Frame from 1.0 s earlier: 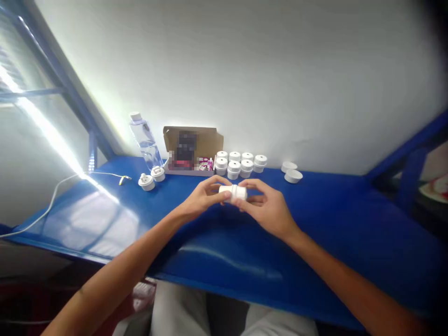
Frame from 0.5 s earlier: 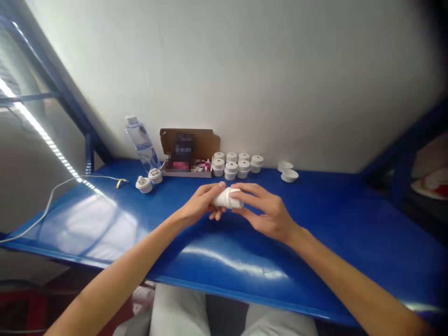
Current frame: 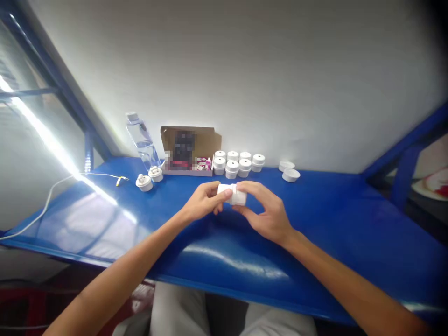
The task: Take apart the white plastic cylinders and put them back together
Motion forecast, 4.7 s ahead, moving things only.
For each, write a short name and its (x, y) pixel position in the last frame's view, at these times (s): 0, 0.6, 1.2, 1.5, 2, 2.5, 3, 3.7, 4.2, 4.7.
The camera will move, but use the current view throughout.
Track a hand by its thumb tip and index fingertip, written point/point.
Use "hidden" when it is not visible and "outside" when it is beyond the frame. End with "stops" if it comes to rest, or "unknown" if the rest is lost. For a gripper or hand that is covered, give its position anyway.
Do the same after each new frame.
white plastic cylinder body: (225, 193) (258, 194) (259, 173) stops
white plastic cylinder cap: (239, 195) (264, 185) (260, 165) stops
white plastic cylinder body: (144, 183) (144, 183) (145, 184) (145, 184) (194, 189) (230, 180) (237, 187) (240, 189) (249, 190) (275, 191)
white plastic cylinder cap: (291, 175) (291, 175) (291, 175) (290, 175) (252, 192) (254, 191) (258, 185) (252, 191) (259, 192) (281, 182)
left hand: (235, 195)/(227, 197) (223, 192)/(222, 191) unknown
right hand: (236, 204)/(237, 190) (252, 186)/(258, 183) (259, 186)/(258, 172) (281, 178)/(280, 167) (249, 200)/(246, 189) (246, 197)/(245, 185) (253, 194)/(248, 176) (246, 188)/(245, 188) (256, 177)/(253, 190) (270, 174)/(279, 181)

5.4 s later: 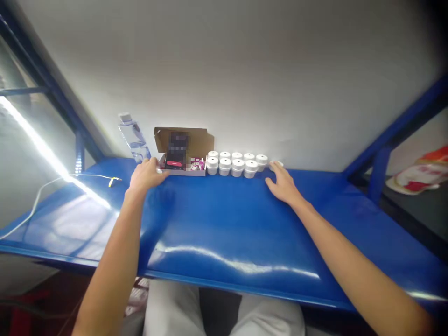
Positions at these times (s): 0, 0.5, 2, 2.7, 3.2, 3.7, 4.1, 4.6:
white plastic cylinder body: (159, 171) (179, 176) (222, 189) (226, 193) (226, 192) (266, 184) (262, 173) (261, 173)
white plastic cylinder cap: (277, 165) (267, 176) (235, 189) (239, 196) (236, 196) (271, 177) (264, 167) (264, 166)
left hand: (169, 172)/(160, 167) (185, 182)/(181, 173) (232, 192)/(225, 187) (237, 204)/(231, 190) (231, 187)/(226, 186) (230, 199)/(227, 190) (224, 198)/(223, 192) (215, 192)/(213, 189)
right hand: (266, 179)/(268, 164) (260, 182)/(265, 171) (234, 189)/(233, 186) (238, 182)/(233, 197) (236, 183)/(233, 194) (263, 177)/(266, 170) (264, 178)/(266, 174) (261, 184)/(262, 185)

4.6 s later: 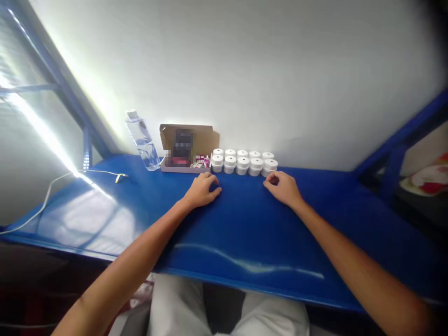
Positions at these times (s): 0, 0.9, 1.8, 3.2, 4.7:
left hand: (220, 190)/(218, 186) (220, 189)/(218, 187) (219, 189)/(218, 186) (221, 187)/(215, 173) (233, 205)/(229, 182)
right hand: (267, 182)/(268, 183) (266, 183)/(267, 184) (270, 177)/(270, 177) (254, 186)/(252, 188) (239, 208)/(233, 185)

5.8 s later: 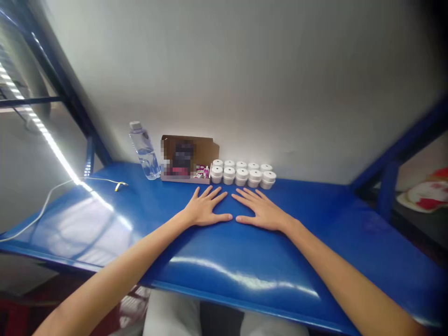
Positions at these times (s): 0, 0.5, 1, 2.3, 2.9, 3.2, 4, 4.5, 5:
white plastic cylinder body: (267, 184) (267, 184) (267, 184) (228, 204) (232, 203) (226, 202) (217, 201) (173, 184) (139, 180)
white plastic cylinder cap: (269, 176) (269, 176) (269, 176) (239, 201) (242, 203) (236, 203) (245, 200) (269, 192) (280, 182)

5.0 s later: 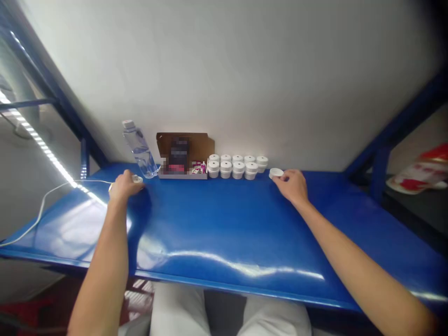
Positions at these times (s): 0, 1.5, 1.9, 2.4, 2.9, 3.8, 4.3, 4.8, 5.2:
white plastic cylinder body: (261, 168) (261, 171) (259, 170) (259, 169) (259, 168) (272, 164) (271, 162) (231, 203) (232, 194)
white plastic cylinder cap: (262, 161) (263, 164) (263, 169) (262, 168) (262, 166) (276, 158) (277, 157) (240, 198) (242, 194)
left hand: (146, 184)/(135, 178) (162, 174)/(165, 175) (180, 183)/(182, 184) (182, 187)/(185, 188) (183, 188)/(187, 189) (184, 189)/(187, 190) (185, 188)/(188, 190) (236, 214)/(240, 199) (237, 193)/(235, 197)
right hand: (273, 178)/(280, 183) (260, 176)/(261, 165) (259, 177)/(262, 165) (258, 175)/(262, 166) (261, 173)/(264, 160) (278, 157)/(274, 154) (281, 155)/(275, 155) (240, 194)/(236, 195) (244, 193)/(242, 194)

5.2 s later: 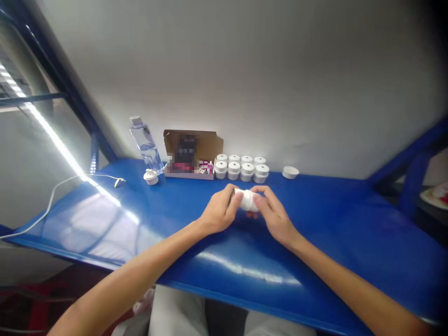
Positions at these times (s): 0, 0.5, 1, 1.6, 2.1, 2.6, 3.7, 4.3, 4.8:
white plastic cylinder body: (260, 177) (260, 177) (260, 177) (260, 177) (260, 177) (258, 186) (218, 185) (226, 196) (227, 198)
white plastic cylinder cap: (262, 169) (262, 169) (262, 169) (262, 169) (262, 169) (263, 179) (269, 183) (271, 185) (272, 170)
white plastic cylinder body: (239, 199) (217, 190) (222, 199) (224, 201) (176, 185) (160, 177) stops
white plastic cylinder cap: (251, 201) (280, 186) (293, 181) (290, 178) stops
left hand: (244, 197)/(242, 201) (220, 193)/(222, 183) (229, 207)/(228, 191) (229, 208)/(229, 197) (181, 191)/(177, 180) (174, 176)/(161, 167) (215, 180)/(217, 187) (226, 198)/(221, 192) (226, 201)/(225, 193)
right hand: (252, 197)/(249, 198) (277, 187)/(286, 183) (289, 184)/(301, 175) (284, 180)/(293, 166) (271, 185)/(275, 164) (257, 186)/(261, 175) (262, 191)/(262, 181) (267, 190)/(275, 191) (263, 196)/(265, 189)

